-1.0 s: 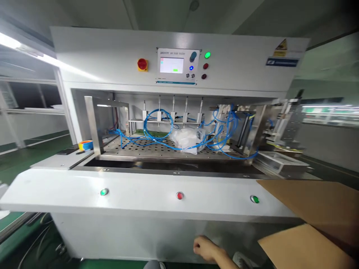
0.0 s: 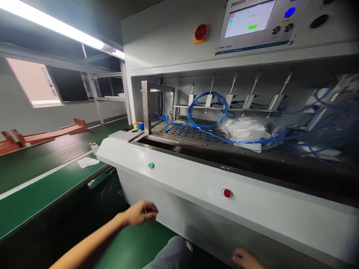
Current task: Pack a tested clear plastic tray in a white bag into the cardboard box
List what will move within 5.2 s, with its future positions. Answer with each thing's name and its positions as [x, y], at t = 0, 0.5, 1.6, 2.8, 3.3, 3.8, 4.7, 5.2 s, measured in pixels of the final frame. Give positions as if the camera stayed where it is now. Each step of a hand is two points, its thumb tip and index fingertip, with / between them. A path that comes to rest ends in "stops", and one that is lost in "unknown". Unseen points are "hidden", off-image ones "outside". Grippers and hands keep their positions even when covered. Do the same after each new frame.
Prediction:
left hand: [155, 217]/[154, 219] [170, 147]/[168, 150] [168, 148]/[164, 149] stops

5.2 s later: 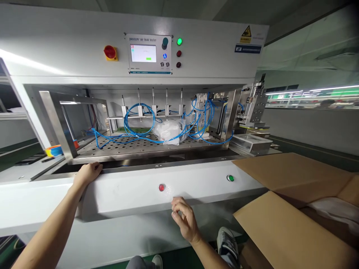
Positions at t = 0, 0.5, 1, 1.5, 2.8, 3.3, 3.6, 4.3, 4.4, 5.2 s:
right hand: [173, 213]/[176, 218] [175, 199]/[176, 218] [174, 198]/[172, 220] [171, 204]/[172, 218] [174, 210]/[172, 216] [172, 215]/[172, 222] [172, 215]/[171, 220] [175, 196]/[173, 217] [176, 197]/[171, 213] [165, 215]/[167, 222]

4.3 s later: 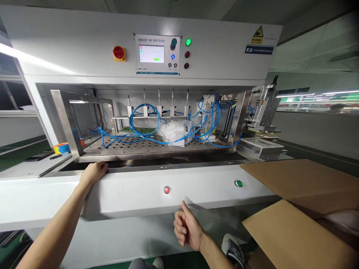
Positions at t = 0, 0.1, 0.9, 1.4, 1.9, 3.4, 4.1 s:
right hand: [181, 199]/[178, 221] [182, 200]/[176, 217] [171, 218]/[172, 226] [181, 235]/[183, 237] [187, 241]/[186, 244] stops

